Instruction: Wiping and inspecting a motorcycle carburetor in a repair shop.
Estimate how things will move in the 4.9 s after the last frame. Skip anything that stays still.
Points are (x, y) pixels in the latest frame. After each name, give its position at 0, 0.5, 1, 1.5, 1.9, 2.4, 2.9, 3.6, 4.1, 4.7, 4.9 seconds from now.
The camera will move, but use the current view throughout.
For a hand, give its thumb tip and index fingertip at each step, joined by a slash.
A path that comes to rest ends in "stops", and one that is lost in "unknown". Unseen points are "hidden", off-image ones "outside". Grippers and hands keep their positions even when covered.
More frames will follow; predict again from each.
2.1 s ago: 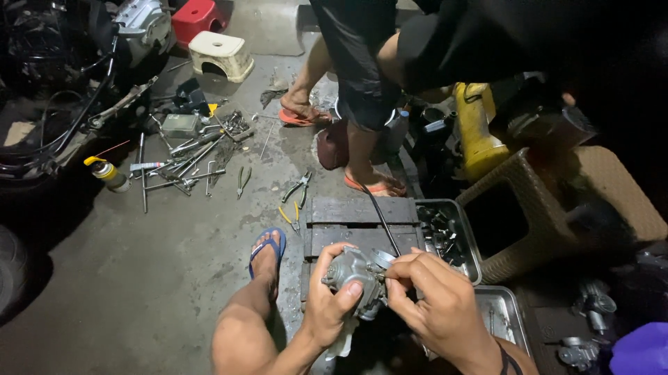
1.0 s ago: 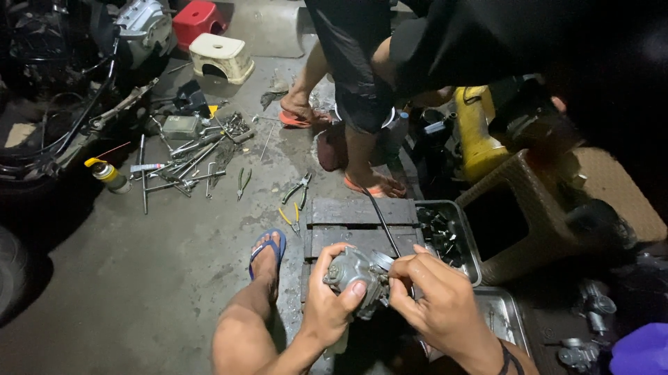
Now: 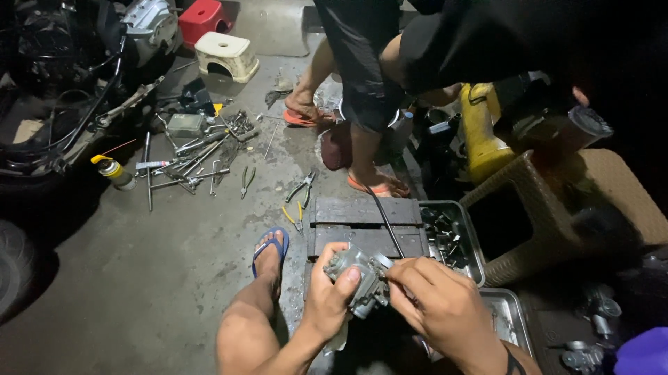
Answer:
crumpled white tissue: (337, 339) (340, 339) (346, 339) (344, 332) (343, 334) (343, 337) (343, 336) (345, 337) (350, 339) (353, 333) (352, 333)
thin wooden toothpick: (383, 273) (399, 271) (398, 260) (384, 270) (378, 270) (380, 280) (383, 273) (379, 273) (392, 276) (375, 274) (374, 276)
left hand: (357, 270)/(353, 253) (345, 269)/(358, 262) (328, 249)/(372, 254) (332, 256)/(342, 247) (338, 258)/(349, 252) (340, 257)/(352, 256) (344, 259)/(351, 254) (339, 251)/(356, 251) (328, 241)/(374, 255) (327, 250)/(351, 250) (326, 251)/(344, 249)
right hand: (392, 281)/(390, 277) (409, 272)/(403, 268) (411, 268)/(407, 257) (393, 276)/(394, 272) (386, 278)/(391, 276) (389, 286)/(390, 282) (394, 276)/(398, 280) (388, 278)/(389, 273) (400, 281)/(402, 281) (383, 278)/(390, 281) (383, 282)/(383, 282)

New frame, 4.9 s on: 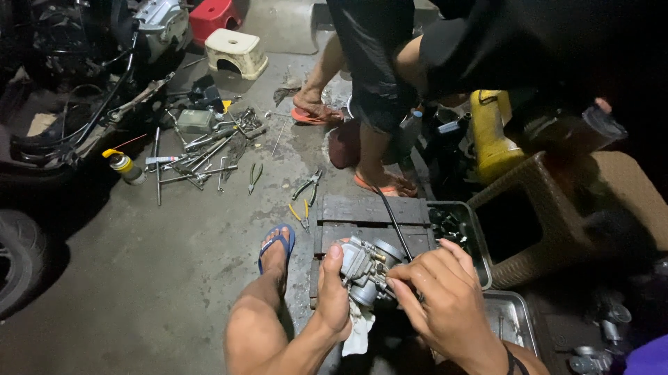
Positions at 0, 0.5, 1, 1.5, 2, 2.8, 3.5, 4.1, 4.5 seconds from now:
grey metal carburetor: (367, 269) (366, 267) (368, 259) (366, 270) (366, 256) (359, 248) (362, 246) (354, 241) (338, 235)
crumpled white tissue: (359, 330) (359, 327) (362, 325) (371, 336) (369, 326) (366, 326) (371, 325) (365, 315) (352, 299)
thin wooden toothpick: (383, 274) (383, 277) (394, 268) (401, 274) (379, 267) (360, 266) (364, 267) (366, 283) (366, 287)
left hand: (334, 248)/(352, 246) (343, 254)/(352, 249) (331, 247)/(347, 242) (321, 239)/(384, 247) (337, 241)/(363, 243) (324, 246)/(342, 260) (326, 244)/(346, 249) (313, 234)/(345, 261) (291, 232)/(336, 238)
right hand: (392, 280)/(392, 280) (391, 279)/(396, 286) (402, 267)/(403, 277) (413, 276)/(415, 279) (385, 276)/(394, 273) (364, 271)/(368, 273) (368, 266)/(373, 270) (372, 288)/(380, 289) (355, 301)/(362, 306)

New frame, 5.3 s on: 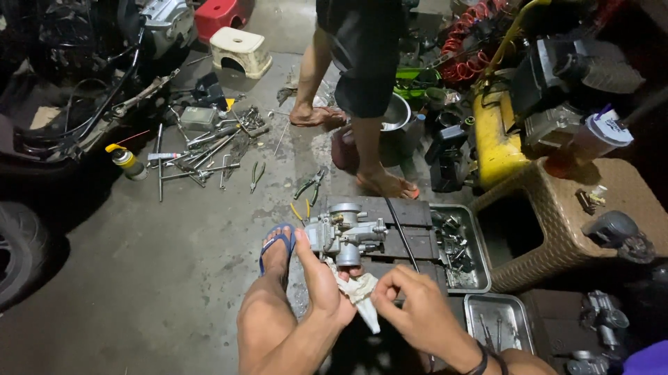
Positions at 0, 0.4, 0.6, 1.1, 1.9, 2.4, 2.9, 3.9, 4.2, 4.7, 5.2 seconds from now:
grey metal carburetor: (345, 233) (374, 248) (397, 250) (351, 257) (330, 258) (332, 257) (338, 246) (340, 244) (341, 244) stops
crumpled white tissue: (360, 297) (378, 324) (376, 339) (365, 318) (346, 312) (351, 313) (357, 312) stops
thin wooden toothpick: (368, 295) (376, 285) (380, 281) (391, 267) (376, 271) (370, 279) (368, 282) (372, 275) (372, 276) (374, 277) (372, 281)
left hand: (297, 230)/(339, 240) (329, 242)/(362, 237) (377, 273)/(356, 224) (353, 281)/(356, 225) (317, 284)/(332, 214) (322, 278)/(334, 215) (332, 262)/(335, 233) (336, 259)/(337, 227) (337, 259)/(338, 231) (340, 259)/(343, 231) (343, 261)/(346, 232)
right hand: (375, 293)/(382, 301) (425, 233)/(422, 234) (447, 219)/(443, 224) (404, 253)/(400, 256) (394, 282)/(386, 277) (382, 280)/(382, 273) (372, 284)/(375, 283) (379, 278)/(379, 273) (380, 277)/(379, 276) (382, 278)/(379, 275) (377, 284)/(378, 284)

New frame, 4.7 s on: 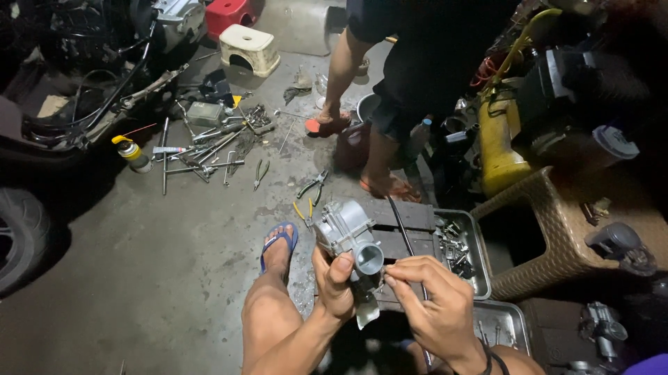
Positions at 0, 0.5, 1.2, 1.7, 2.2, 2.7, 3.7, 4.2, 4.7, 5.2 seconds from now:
left hand: (348, 256)/(351, 229) (352, 258)/(354, 230) (350, 257)/(354, 230) (348, 258)/(351, 232) (346, 260)/(354, 235) (344, 268)/(346, 232) (345, 274)/(345, 239) (347, 270)/(346, 238) (345, 267)/(333, 231) (349, 257)/(350, 231)
right hand: (390, 276)/(388, 273) (385, 282)/(386, 281) (387, 281)/(388, 279) (382, 285)/(383, 280) (384, 285)/(385, 281) (390, 283)/(391, 279) (393, 283)/(394, 280) (389, 290)/(389, 286) (385, 288)/(388, 285) (388, 284)/(387, 278)

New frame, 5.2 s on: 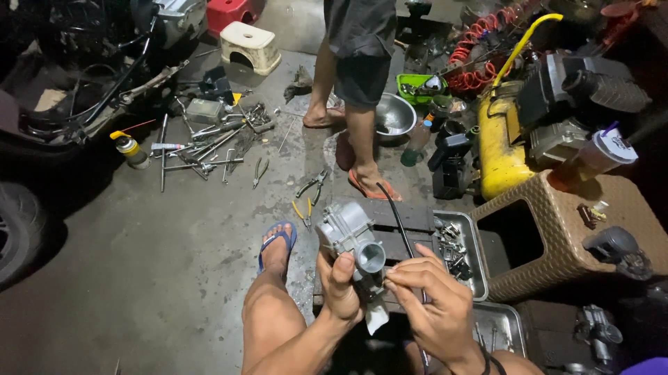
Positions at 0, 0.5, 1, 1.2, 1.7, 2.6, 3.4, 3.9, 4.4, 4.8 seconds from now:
grey metal carburetor: (353, 243) (360, 241) (364, 242) (367, 243) (371, 248) (381, 258) (386, 258) (387, 259) (389, 260) (392, 262)
crumpled white tissue: (376, 317) (377, 321) (376, 323) (377, 324) (376, 331) (371, 326) stops
thin wooden toothpick: (383, 279) (384, 278) (383, 285) (386, 287) (399, 285) (405, 302) (402, 307) hidden hidden hidden
left hand: (350, 257)/(351, 231) (358, 248)/(365, 235) (360, 251)/(364, 232) (365, 250)/(365, 233) (358, 246)/(382, 246) (382, 273)/(384, 234) (386, 274)/(383, 235) (386, 275)/(384, 237) (389, 277)/(387, 235) (392, 279)/(390, 237)
right hand: (388, 285)/(387, 279) (391, 288)/(397, 277) (386, 295)/(389, 284) (391, 293)/(397, 289) (411, 286)/(410, 269) (410, 304)/(428, 288) (403, 308)/(422, 294) (407, 307)/(424, 296) (406, 310)/(420, 297) (410, 304)/(432, 298)

